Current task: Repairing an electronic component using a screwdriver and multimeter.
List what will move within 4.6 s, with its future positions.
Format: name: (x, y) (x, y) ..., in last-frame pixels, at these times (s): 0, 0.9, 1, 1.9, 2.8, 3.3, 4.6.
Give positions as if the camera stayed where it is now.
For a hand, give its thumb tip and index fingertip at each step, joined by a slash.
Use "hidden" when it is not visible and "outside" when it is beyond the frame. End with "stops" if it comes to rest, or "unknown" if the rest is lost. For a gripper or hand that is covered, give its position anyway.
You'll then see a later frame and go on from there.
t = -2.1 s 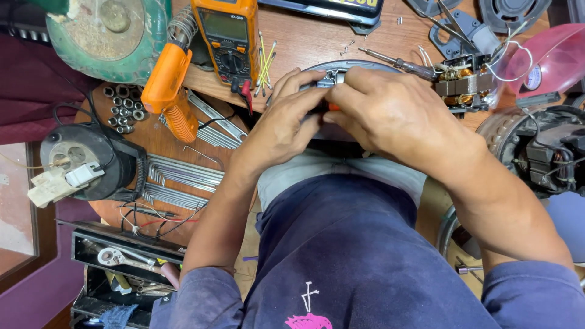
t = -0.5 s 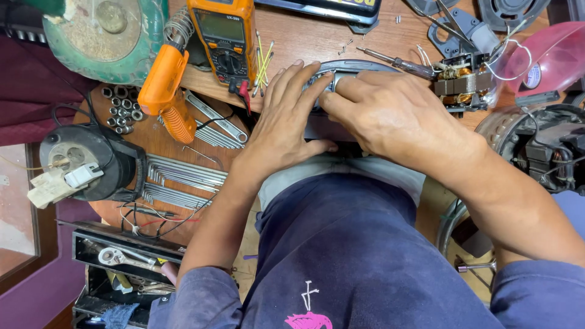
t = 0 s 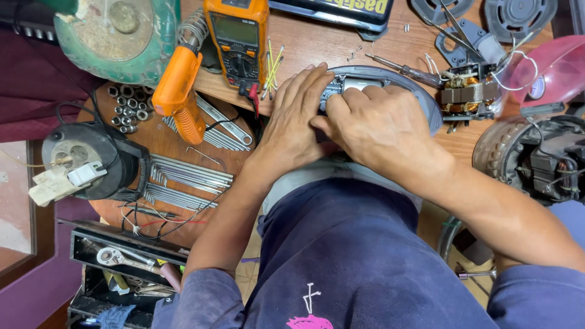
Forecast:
red-handled screwdriver: hidden hidden (335, 108) (371, 106) (471, 88) (470, 90) (387, 106)
left hand: (339, 125)/(331, 75) (338, 148)/(329, 100) (339, 148)/(329, 100) (349, 149)/(337, 86) outside (440, 12)/(437, 7) (327, 106)/(320, 83)
right hand: (312, 120)/(347, 118) (338, 111)/(352, 109) (337, 113)/(356, 110) (371, 112)/(374, 99) (466, 95)/(479, 102) (467, 96)/(484, 102) (402, 108)/(403, 96)

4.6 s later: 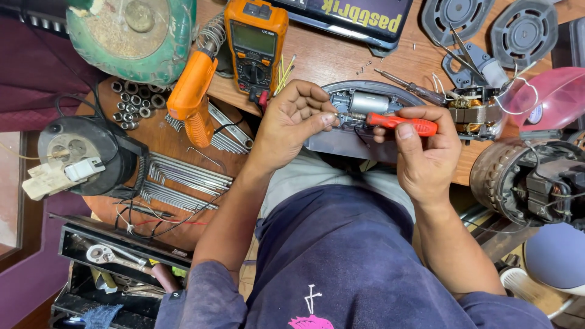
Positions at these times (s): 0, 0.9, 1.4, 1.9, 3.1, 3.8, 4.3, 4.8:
red-handled screwdriver: (388, 122) (389, 118) (392, 106) (388, 110) (384, 107) (376, 96) (367, 92) (358, 95)
left hand: (332, 118)/(326, 96) (335, 117)/(329, 97) (338, 109)/(341, 93) (338, 111)/(344, 103) (337, 112)/(343, 100) (333, 110)/(337, 96) (330, 110)/(335, 94) (329, 110)/(334, 92)
right hand: (403, 126)/(404, 115) (399, 122)/(404, 107) (405, 110)/(414, 95) (395, 113)/(401, 99) (380, 114)/(388, 91) (373, 104)/(384, 81) (369, 98)/(379, 66) (354, 104)/(365, 78)

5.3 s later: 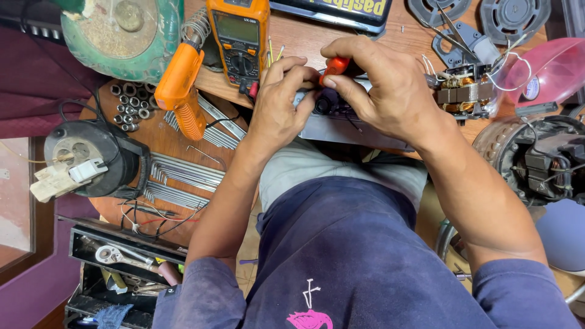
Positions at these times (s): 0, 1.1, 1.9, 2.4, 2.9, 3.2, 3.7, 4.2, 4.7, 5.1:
red-handled screwdriver: (333, 70) (337, 76) (336, 78) (332, 82) (330, 86) (330, 87) (333, 83) stops
right hand: (328, 78)/(330, 52) (332, 84)/(333, 62) (330, 88)/(331, 66) (328, 91)/(327, 70) (326, 93)/(321, 74) (325, 94)/(321, 76) (321, 95)/(334, 74) (321, 91)/(338, 69) stops

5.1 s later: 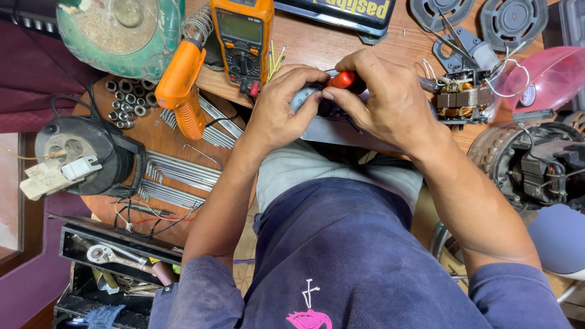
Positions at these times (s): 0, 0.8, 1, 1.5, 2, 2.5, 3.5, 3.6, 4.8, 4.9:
left hand: (316, 93)/(324, 78) (310, 94)/(326, 71) (311, 94)/(327, 75) (326, 96)/(332, 74) (322, 90)/(317, 87) (324, 95)/(330, 72) (319, 97)/(328, 79) (318, 94)/(325, 82) (316, 100)/(324, 84) (314, 108)/(330, 73)
right hand: (326, 92)/(342, 71) (329, 88)/(346, 69) (329, 85)/(349, 67) (326, 84)/(351, 70) (333, 86)/(323, 70) (323, 88)/(339, 72) (318, 91)/(351, 77) (317, 91)/(345, 71) (323, 90)/(336, 75) (311, 90)/(351, 79)

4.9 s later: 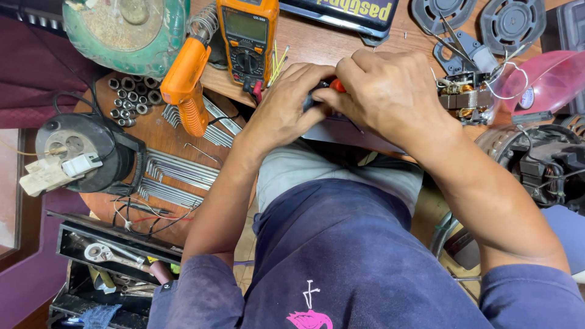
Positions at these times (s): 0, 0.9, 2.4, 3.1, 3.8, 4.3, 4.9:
left hand: (320, 110)/(337, 75) (319, 103)/(328, 89) (340, 140)/(337, 67) (342, 152)/(328, 58) (329, 125)/(333, 74) stops
right hand: (318, 92)/(358, 82) (316, 98)/(355, 77) (340, 98)/(331, 75) (329, 88)/(341, 76) (325, 96)/(343, 83) (330, 94)/(338, 83) (326, 99)/(335, 85)

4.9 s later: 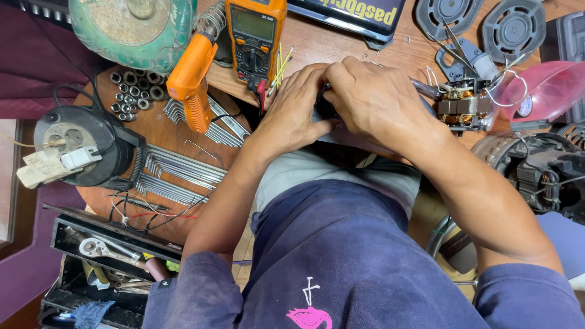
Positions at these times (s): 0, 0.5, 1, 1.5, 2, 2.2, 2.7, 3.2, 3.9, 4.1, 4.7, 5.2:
red-handled screwdriver: hidden (329, 86) (337, 90) (396, 92) (390, 96) (388, 96) (389, 96) (371, 91) (337, 89) (338, 86) (348, 84) (378, 77)
grey plastic appliance housing with motor: (356, 114) (355, 115) (356, 111) (363, 109) (365, 108) (364, 107) (365, 106) (364, 105) (358, 104) (357, 104) (360, 106) (368, 111)
left hand: (331, 123)/(333, 71) (328, 121)/(332, 72) (329, 117)/(332, 81) (337, 113)/(329, 104) (339, 113)/(329, 104) (341, 110)/(330, 103) (342, 109)/(333, 102) (343, 108)/(329, 97) (337, 107)/(326, 99) (337, 107)/(327, 99) (337, 112)/(327, 102) (350, 83)/(362, 71)
right hand: (330, 96)/(339, 82) (332, 94)/(340, 76) (343, 92)/(340, 83) (409, 91)/(412, 87) (400, 94)/(405, 89) (399, 94)/(403, 89) (396, 95)/(403, 89) (372, 94)/(375, 86) (338, 94)/(348, 84) (340, 93)/(350, 81) (348, 88)/(362, 77) (366, 79)/(374, 69)

